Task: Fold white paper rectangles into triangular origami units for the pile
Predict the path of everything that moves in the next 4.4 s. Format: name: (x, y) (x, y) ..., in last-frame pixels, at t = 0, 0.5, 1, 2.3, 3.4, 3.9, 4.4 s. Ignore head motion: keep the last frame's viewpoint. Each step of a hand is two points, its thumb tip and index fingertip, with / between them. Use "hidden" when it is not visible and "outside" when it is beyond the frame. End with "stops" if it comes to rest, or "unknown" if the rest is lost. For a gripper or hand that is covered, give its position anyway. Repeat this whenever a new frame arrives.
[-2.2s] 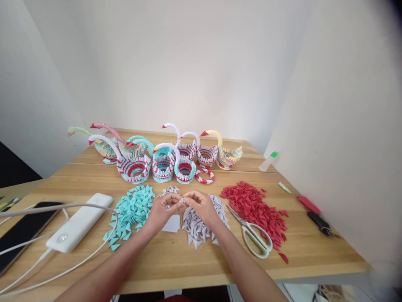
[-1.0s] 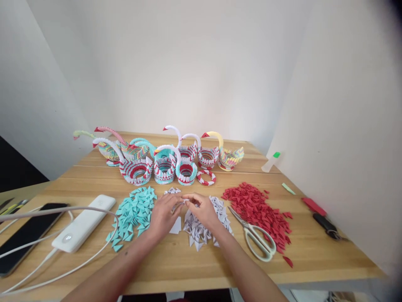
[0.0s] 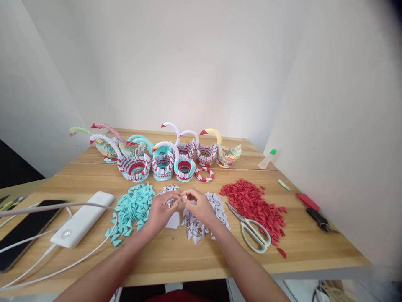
left hand: (180, 198)/(182, 201) (180, 201)/(186, 195) (177, 197)/(179, 189) stops

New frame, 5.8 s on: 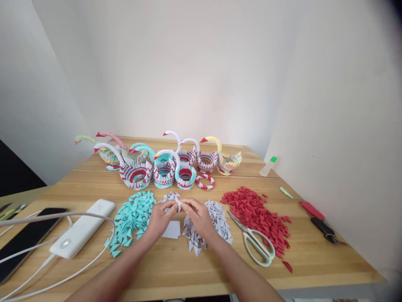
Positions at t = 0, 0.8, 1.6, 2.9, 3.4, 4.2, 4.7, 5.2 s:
right hand: (184, 205)/(179, 203) (184, 204)/(183, 206) (184, 204)/(183, 207) (185, 204)/(185, 209) (186, 203)/(186, 208) (185, 205)/(184, 207) (185, 205)/(182, 204) (187, 206)/(180, 206)

